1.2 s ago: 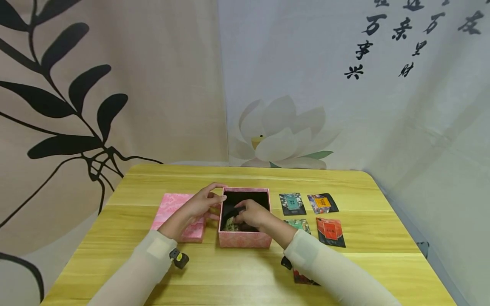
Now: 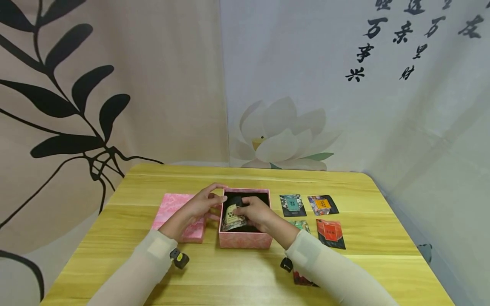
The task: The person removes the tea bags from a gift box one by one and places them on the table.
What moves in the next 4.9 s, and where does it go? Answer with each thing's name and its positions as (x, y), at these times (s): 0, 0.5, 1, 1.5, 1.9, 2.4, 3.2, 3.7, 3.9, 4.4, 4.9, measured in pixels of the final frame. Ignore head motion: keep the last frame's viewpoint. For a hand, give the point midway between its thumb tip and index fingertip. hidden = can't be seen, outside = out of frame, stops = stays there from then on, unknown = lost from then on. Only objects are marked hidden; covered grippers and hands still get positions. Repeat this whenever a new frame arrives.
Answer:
black tea bag with pale yellow label: (234, 215) (235, 213) (237, 212) (241, 210) (244, 209) (247, 208) (255, 209) (261, 209) (264, 210) (274, 211) (283, 216)
right hand: (228, 209) (230, 207) (232, 205) (236, 203) (241, 203) (246, 203) (255, 203) (259, 202) (266, 200) (279, 201) (288, 205)

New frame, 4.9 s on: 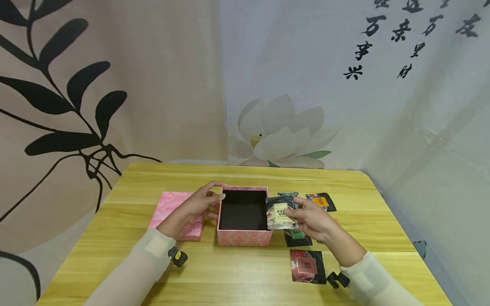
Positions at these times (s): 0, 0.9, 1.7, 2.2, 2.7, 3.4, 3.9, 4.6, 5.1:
black tea bag with pale yellow label: (282, 213) (295, 218) (311, 223) (317, 232) (330, 245) (341, 260) (343, 264) (345, 267) (343, 269)
right hand: (287, 203) (300, 205) (315, 214) (323, 222) (331, 234) (345, 249) (345, 252) (352, 257) (360, 255)

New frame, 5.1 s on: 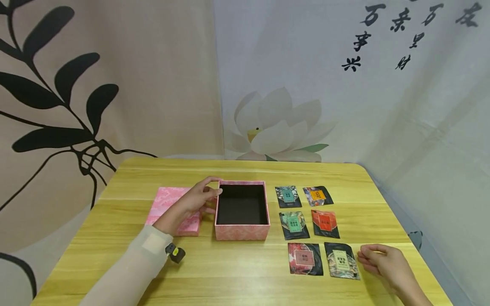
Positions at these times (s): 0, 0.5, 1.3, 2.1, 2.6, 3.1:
right hand: (356, 247) (346, 235) (312, 210) (287, 187) (279, 184) unknown

